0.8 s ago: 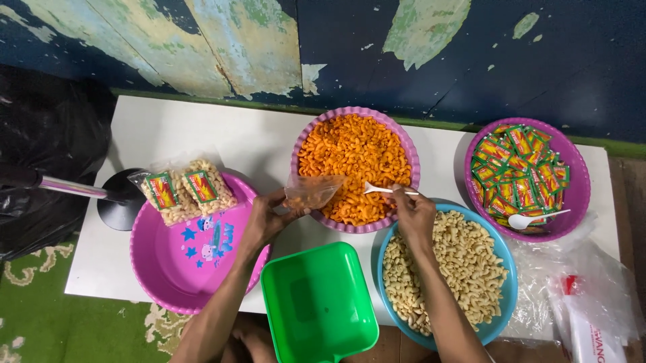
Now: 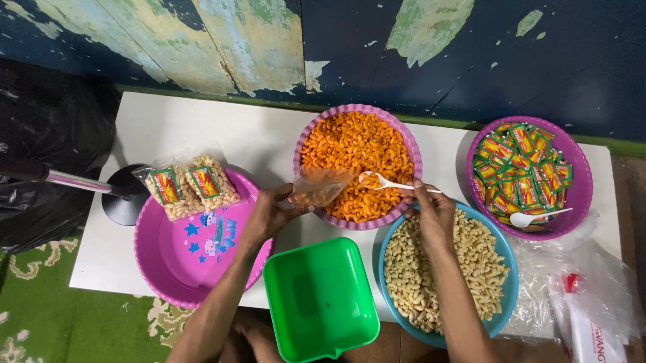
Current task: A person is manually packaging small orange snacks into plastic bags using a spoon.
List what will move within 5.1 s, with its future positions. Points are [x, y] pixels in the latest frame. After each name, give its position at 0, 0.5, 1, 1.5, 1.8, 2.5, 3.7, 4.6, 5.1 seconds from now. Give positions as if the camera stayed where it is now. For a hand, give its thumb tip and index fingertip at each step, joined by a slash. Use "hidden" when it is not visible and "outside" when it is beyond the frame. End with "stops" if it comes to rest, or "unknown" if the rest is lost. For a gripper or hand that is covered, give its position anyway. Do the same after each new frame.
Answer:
clear plastic bag with orange snacks: [319, 189] [331, 186] [340, 189] [339, 190] [340, 188] [325, 188] [321, 191] [319, 179] [322, 178]
white plastic spoon: [396, 186] [423, 170] [404, 161] [396, 165] [390, 169] [419, 170] [381, 194] [410, 184] [411, 185]
left hand: [320, 211]/[307, 204] [323, 213]/[315, 200] [327, 215]/[328, 198] [327, 218]/[330, 199] [331, 216]/[332, 200] [324, 214]/[320, 195] [297, 198]/[301, 181] [295, 191]/[296, 175] [294, 192]/[293, 175]
right hand: [416, 184]/[408, 184] [452, 168]/[440, 167] [433, 155]/[420, 156] [420, 159]/[409, 160] [415, 167]/[404, 168] [453, 172]/[441, 170] [395, 193]/[388, 197] [434, 181]/[426, 184] [434, 183]/[427, 182]

